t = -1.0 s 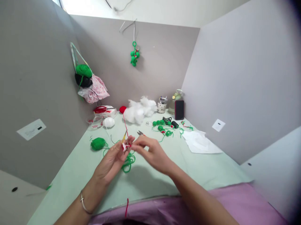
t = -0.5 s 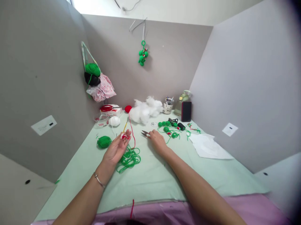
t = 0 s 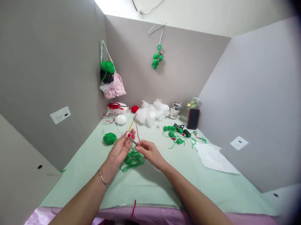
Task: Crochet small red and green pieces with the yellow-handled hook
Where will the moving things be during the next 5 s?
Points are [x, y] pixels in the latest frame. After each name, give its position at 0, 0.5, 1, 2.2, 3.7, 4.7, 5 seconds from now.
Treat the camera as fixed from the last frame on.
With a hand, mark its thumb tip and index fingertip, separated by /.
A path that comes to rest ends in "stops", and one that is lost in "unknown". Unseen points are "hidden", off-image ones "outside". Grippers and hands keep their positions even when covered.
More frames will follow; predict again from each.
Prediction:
yellow-handled crochet hook: [131, 126] [134, 127] [137, 130] [139, 130] hidden [197, 194] [186, 187]
small red and white crochet piece: [130, 136] [132, 137] [134, 139] [135, 141] [250, 189] [167, 175] [160, 170]
orange thread snips: [136, 143] [137, 141] [138, 143] [140, 141] [160, 143] stops
red yarn strand: [137, 130] [136, 123] [135, 123] [135, 125] [120, 135] stops
left hand: [129, 134]/[128, 131] [132, 135]/[132, 133] [134, 136]/[135, 134] [135, 137]/[134, 136] [104, 135]/[103, 133] [171, 178]/[169, 165] [164, 168]/[164, 158]
right hand: [134, 147]/[136, 150] [135, 146]/[137, 147] [136, 145]/[137, 146] [140, 143]/[140, 145] [242, 185]/[246, 180] [170, 172]/[172, 178] [163, 170]/[164, 173]

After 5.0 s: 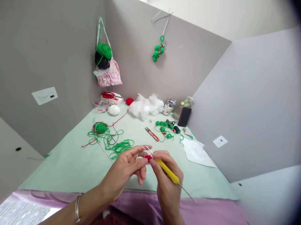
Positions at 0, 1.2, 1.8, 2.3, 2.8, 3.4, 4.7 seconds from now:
yellow-handled crochet hook: [170, 174] [174, 171] [181, 169] [168, 186] [162, 183] [176, 160] [179, 163]
left hand: [153, 156]/[154, 148] [148, 158]/[150, 149] [146, 156]/[148, 148] [148, 158]/[150, 149] [149, 156]/[151, 149] [148, 156]/[150, 149] [147, 154]/[149, 148]
right hand: [151, 158]/[152, 161] [157, 160]/[152, 159] [164, 164]/[156, 166] [155, 168]/[148, 163] [153, 164]/[147, 160] [165, 157]/[157, 161] [162, 159]/[155, 159]

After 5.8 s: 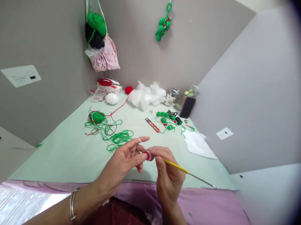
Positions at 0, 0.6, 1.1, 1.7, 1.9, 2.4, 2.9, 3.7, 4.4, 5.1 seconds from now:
yellow-handled crochet hook: [176, 166] [180, 157] [156, 185] [169, 176] [181, 159] [188, 162] [188, 162] [182, 157] [179, 160] [179, 160]
left hand: [151, 152]/[151, 138] [149, 150]/[151, 142] [150, 153]/[150, 140] [149, 148]/[152, 142] [149, 148]/[150, 140] [150, 149]/[149, 142] [150, 150]/[148, 151] [150, 152]/[149, 138] [150, 152]/[150, 141] [152, 152]/[152, 141]
right hand: [155, 155]/[148, 153] [162, 151]/[155, 152] [151, 162]/[144, 155] [157, 157]/[150, 154] [162, 152]/[155, 153] [171, 155]/[162, 156] [170, 155]/[162, 156] [167, 153]/[158, 155] [162, 155]/[153, 156] [160, 151]/[154, 152]

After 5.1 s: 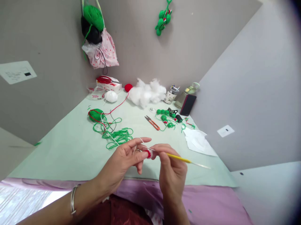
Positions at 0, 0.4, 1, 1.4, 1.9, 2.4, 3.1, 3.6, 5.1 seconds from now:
yellow-handled crochet hook: [179, 158] [180, 172] [173, 169] [175, 158] [180, 157] [179, 155] [179, 152] [161, 184] [155, 183]
right hand: [160, 149]/[153, 150] [159, 159]/[150, 155] [153, 156]/[146, 151] [159, 151]/[152, 151] [165, 151]/[157, 153] [164, 151]/[155, 153] [166, 150]/[158, 153] [153, 160]/[146, 154] [152, 161]/[146, 154]

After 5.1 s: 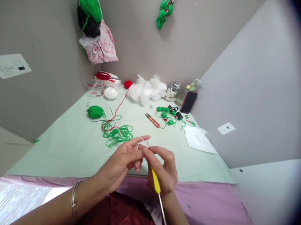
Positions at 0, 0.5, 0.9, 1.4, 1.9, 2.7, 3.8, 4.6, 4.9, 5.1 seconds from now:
yellow-handled crochet hook: [156, 181] [159, 178] [178, 156] [169, 180] [178, 157] [182, 150] [179, 155] [187, 155] stops
left hand: [149, 146]/[150, 136] [150, 146]/[152, 138] [151, 148]/[153, 139] [150, 148]/[148, 133] [151, 149]/[152, 137] [150, 148]/[152, 137] [150, 146]/[150, 136] [148, 147]/[149, 139] [148, 146]/[149, 140] [149, 147]/[151, 147]
right hand: [153, 158]/[146, 152] [153, 155]/[147, 149] [161, 148]/[154, 148] [153, 160]/[146, 153] [158, 150]/[151, 149] [168, 148]/[159, 150] [163, 149]/[155, 149] [171, 150]/[162, 151] stops

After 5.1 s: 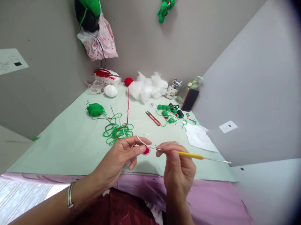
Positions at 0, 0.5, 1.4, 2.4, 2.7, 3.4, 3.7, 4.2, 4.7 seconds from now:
yellow-handled crochet hook: [189, 155] [190, 156] [190, 157] [186, 158] [183, 157] [165, 186] [185, 156] [187, 157] [180, 148]
small red and white crochet piece: [146, 151] [147, 152] [147, 153] [150, 156] [152, 154] [149, 151] [147, 150] [143, 145] [148, 150]
left hand: [150, 145]/[152, 145] [150, 145]/[152, 147] [150, 145]/[150, 148] [155, 149]/[153, 144] [155, 151]/[150, 133] [152, 149]/[150, 134] [151, 145]/[151, 136] [148, 143]/[150, 137] [150, 144]/[152, 137]
right hand: [172, 150]/[163, 150] [172, 149]/[163, 150] [172, 150]/[163, 150] [167, 150]/[158, 151] [165, 150]/[157, 151] [151, 160]/[146, 153] [165, 150]/[156, 150] [164, 149]/[156, 147] [170, 145]/[161, 147]

